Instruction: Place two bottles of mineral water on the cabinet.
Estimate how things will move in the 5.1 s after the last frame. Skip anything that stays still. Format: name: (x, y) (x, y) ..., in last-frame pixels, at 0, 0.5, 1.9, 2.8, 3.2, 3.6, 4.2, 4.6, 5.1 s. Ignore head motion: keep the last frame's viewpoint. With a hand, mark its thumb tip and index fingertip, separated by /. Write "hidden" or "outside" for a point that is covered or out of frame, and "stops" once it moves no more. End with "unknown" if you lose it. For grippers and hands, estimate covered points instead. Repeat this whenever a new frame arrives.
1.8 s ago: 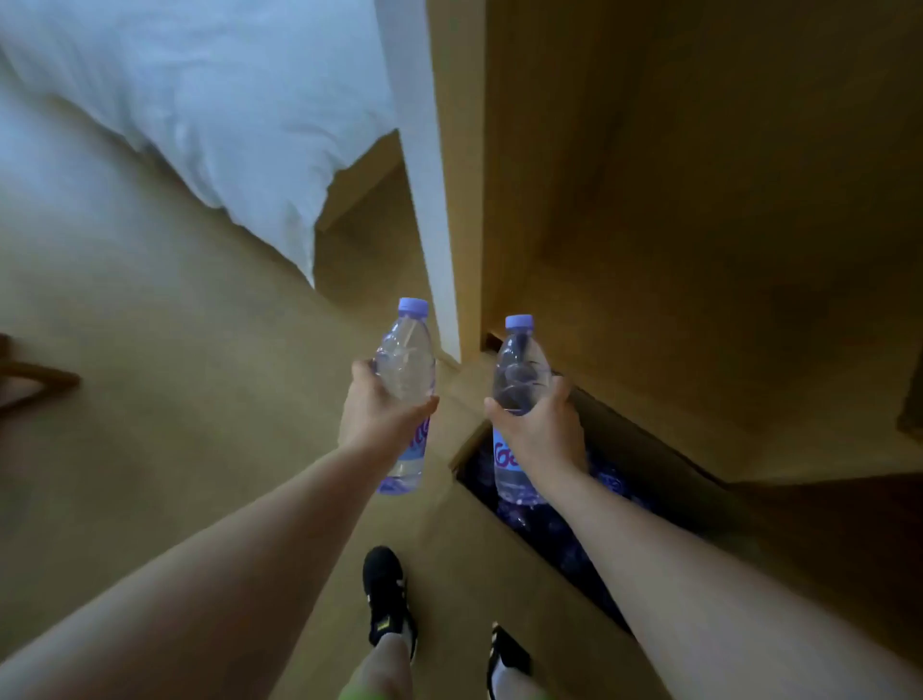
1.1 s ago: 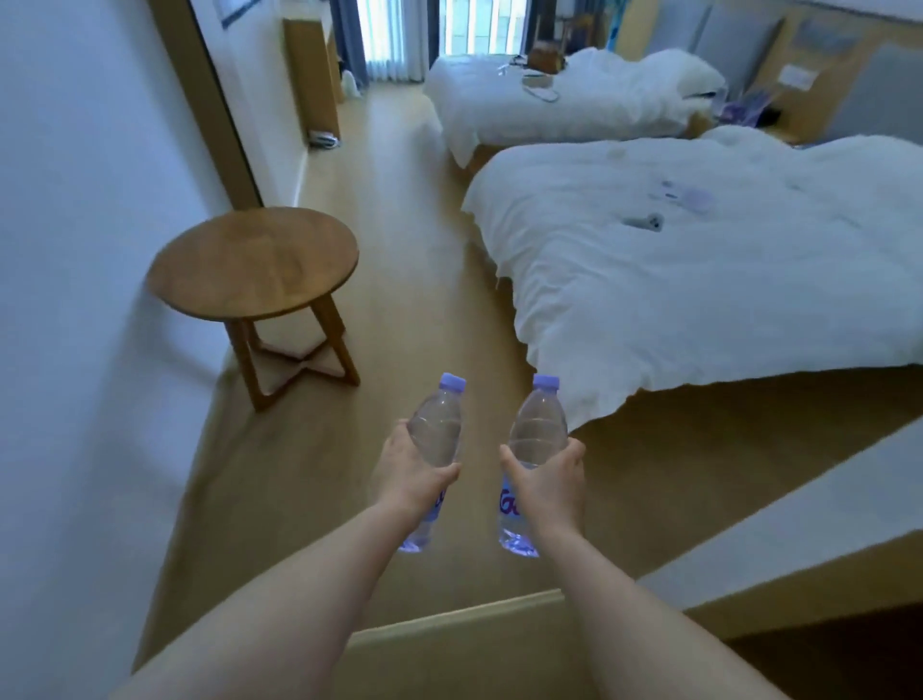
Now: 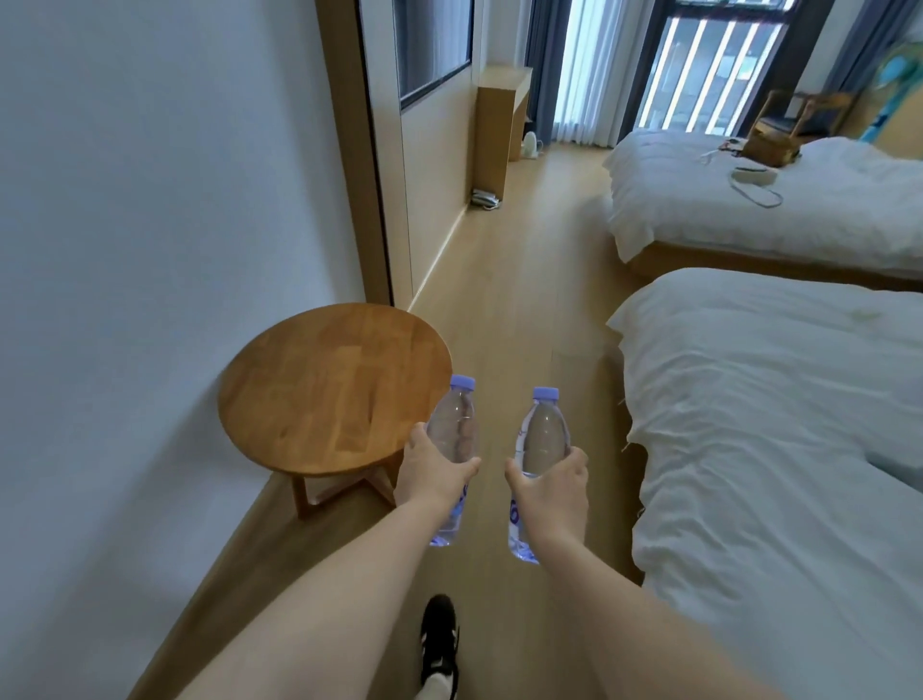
clear water bottle with purple cap: (450, 459) (475, 289) (535, 126) (549, 94) (549, 77) (549, 75) (537, 65) (524, 55) (508, 58)
clear water bottle with purple cap: (539, 472) (528, 287) (562, 126) (568, 90) (567, 75) (566, 76) (551, 63) (533, 57) (515, 55)
left hand: (480, 453)/(431, 426) (495, 300)/(460, 288) (541, 137)/(523, 137) (554, 102)/(540, 103) (554, 87)/(544, 84) (553, 82)/(542, 82) (540, 69)/(531, 75) (523, 57)/(519, 66) (504, 66)/(498, 68)
right hand: (508, 458)/(565, 450) (511, 292)/(548, 294) (553, 135)/(572, 140) (560, 99)/(572, 100) (560, 84)/(572, 86) (559, 84)/(568, 87) (543, 70)/(550, 73) (526, 60)/(528, 69) (509, 64)/(506, 66)

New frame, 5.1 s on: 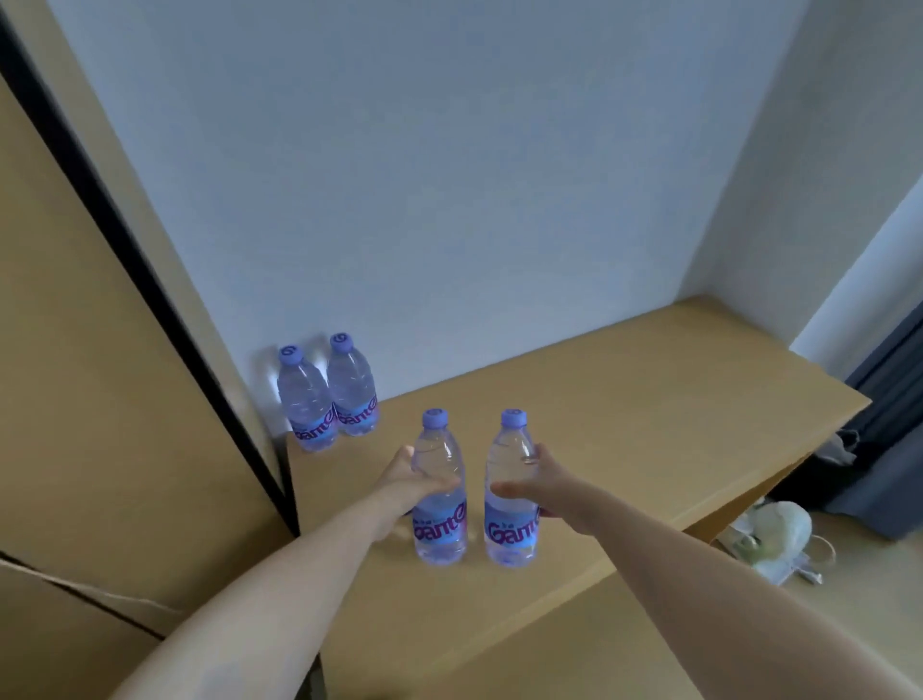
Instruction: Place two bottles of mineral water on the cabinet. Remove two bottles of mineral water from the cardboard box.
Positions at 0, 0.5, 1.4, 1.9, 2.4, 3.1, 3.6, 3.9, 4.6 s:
clear water bottle with purple cap: (438, 488) (448, 434) (411, 362) (403, 350) (408, 350) (409, 361) hidden hidden hidden
clear water bottle with purple cap: (512, 488) (502, 425) (452, 352) (441, 340) (442, 340) (448, 348) hidden hidden hidden
left hand: (460, 481)/(434, 463) (459, 446)/(433, 425) (425, 378)/(409, 391) (414, 368)/(395, 376) (407, 399)/(406, 393) (252, 653)/(252, 679) outside unknown
right hand: (491, 489)/(510, 461) (487, 446)/(485, 410) (440, 377)/(455, 373) (432, 368)/(444, 352) (445, 370)/(450, 369) (331, 564)/(350, 572) outside outside unknown

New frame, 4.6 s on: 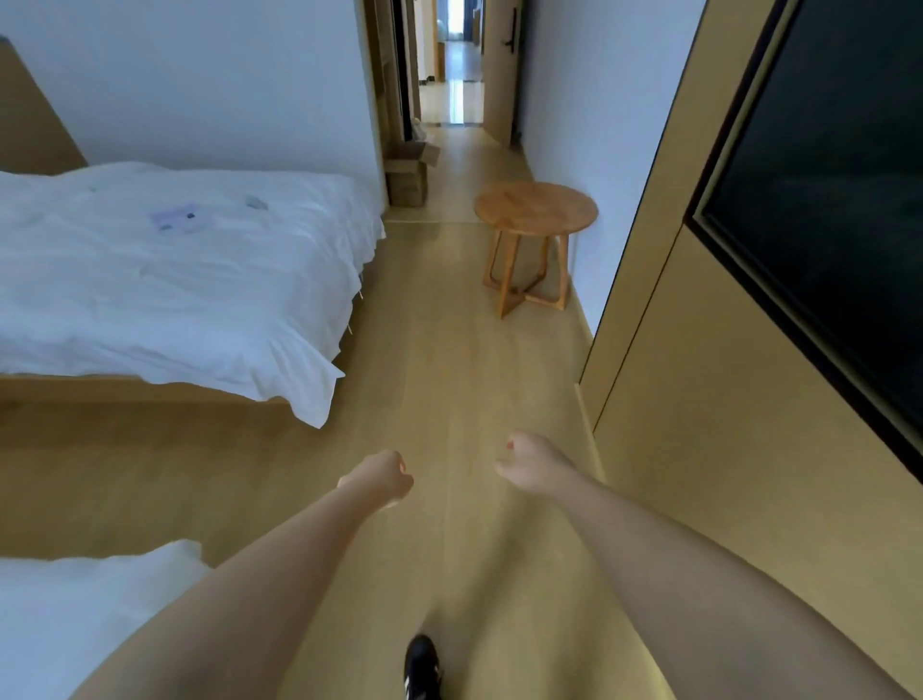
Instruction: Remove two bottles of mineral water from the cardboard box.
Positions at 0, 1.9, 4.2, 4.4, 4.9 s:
left hand: (401, 474)/(400, 472) (411, 146)/(410, 153) (407, 96)/(408, 90) (404, 95)/(404, 90) (399, 106)/(400, 101)
right hand: (496, 463)/(508, 452) (447, 143)/(454, 147) (426, 91)/(428, 95) (421, 92)/(422, 97) (411, 99)/(412, 94)

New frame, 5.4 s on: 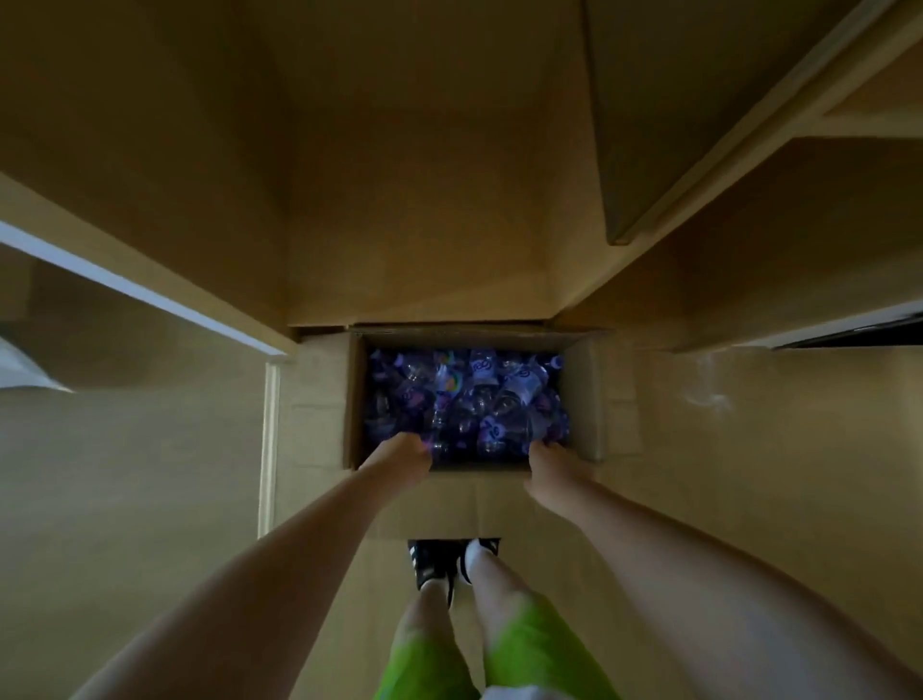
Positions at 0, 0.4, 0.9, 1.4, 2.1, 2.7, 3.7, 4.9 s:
clear water bottle with purple cap and colorful label: hidden hidden hidden (502, 392) (436, 419) (450, 419) (440, 417) (427, 420)
clear water bottle with purple cap: (521, 387) (521, 387) (521, 387) (521, 387) (521, 387) (521, 387) (529, 393) (483, 410)
left hand: (423, 448)/(424, 457) (437, 444)/(443, 440) (447, 436)/(447, 426) (520, 418)/(484, 391) (437, 395)/(443, 408) (464, 399)/(455, 415) (451, 400)/(430, 401) (443, 408)/(411, 409)
right hand: (533, 475)/(531, 462) (519, 445)/(509, 421) (512, 433)/(499, 419) (495, 367)/(507, 368) (438, 414)/(438, 424) (447, 417)/(442, 436) (514, 400)/(543, 389) (465, 402)/(493, 388)

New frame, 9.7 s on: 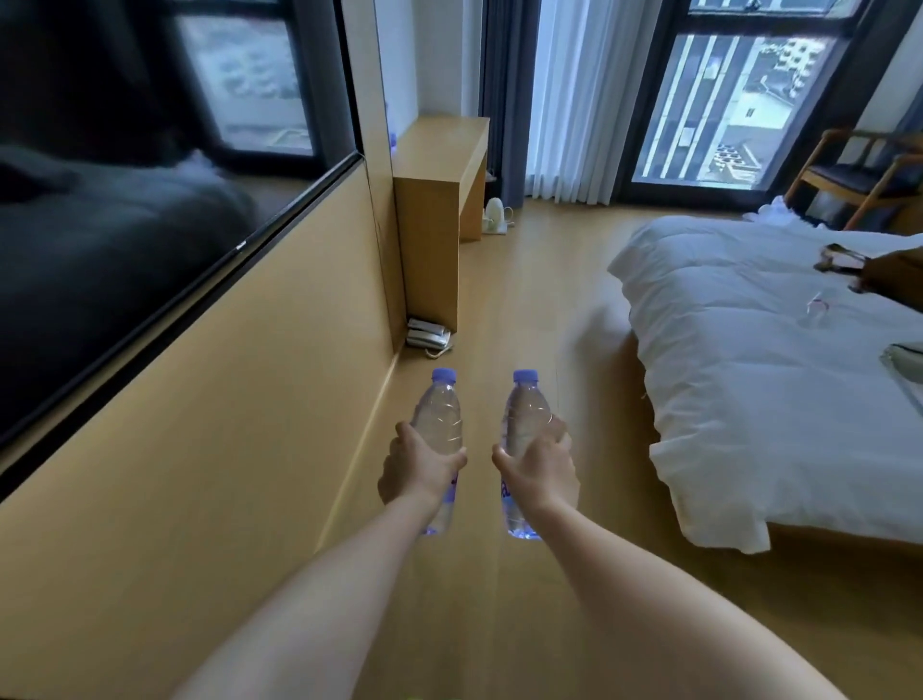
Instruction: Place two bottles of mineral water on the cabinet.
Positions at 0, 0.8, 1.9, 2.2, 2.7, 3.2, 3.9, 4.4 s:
clear water bottle with purple cap and colorful label: (437, 450) (481, 220) (483, 139) (453, 134) (421, 126) (412, 128) (396, 131) (396, 130)
clear water bottle with purple cap: (525, 453) (515, 220) (506, 136) (472, 128) (430, 123) (417, 121) (401, 124) (400, 128)
left hand: (465, 447)/(417, 437) (500, 228)/(475, 224) (491, 143)/(476, 148) (455, 131)/(446, 147) (417, 132)/(404, 138) (411, 142)/(397, 142) (397, 145)/(386, 150) (398, 145)/(388, 149)
right hand: (496, 443)/(548, 421) (502, 225)/(534, 225) (495, 147)/(507, 145) (460, 133)/(469, 138) (421, 133)/(417, 138) (415, 140)/(399, 135) (400, 142)/(388, 137) (399, 146)/(394, 146)

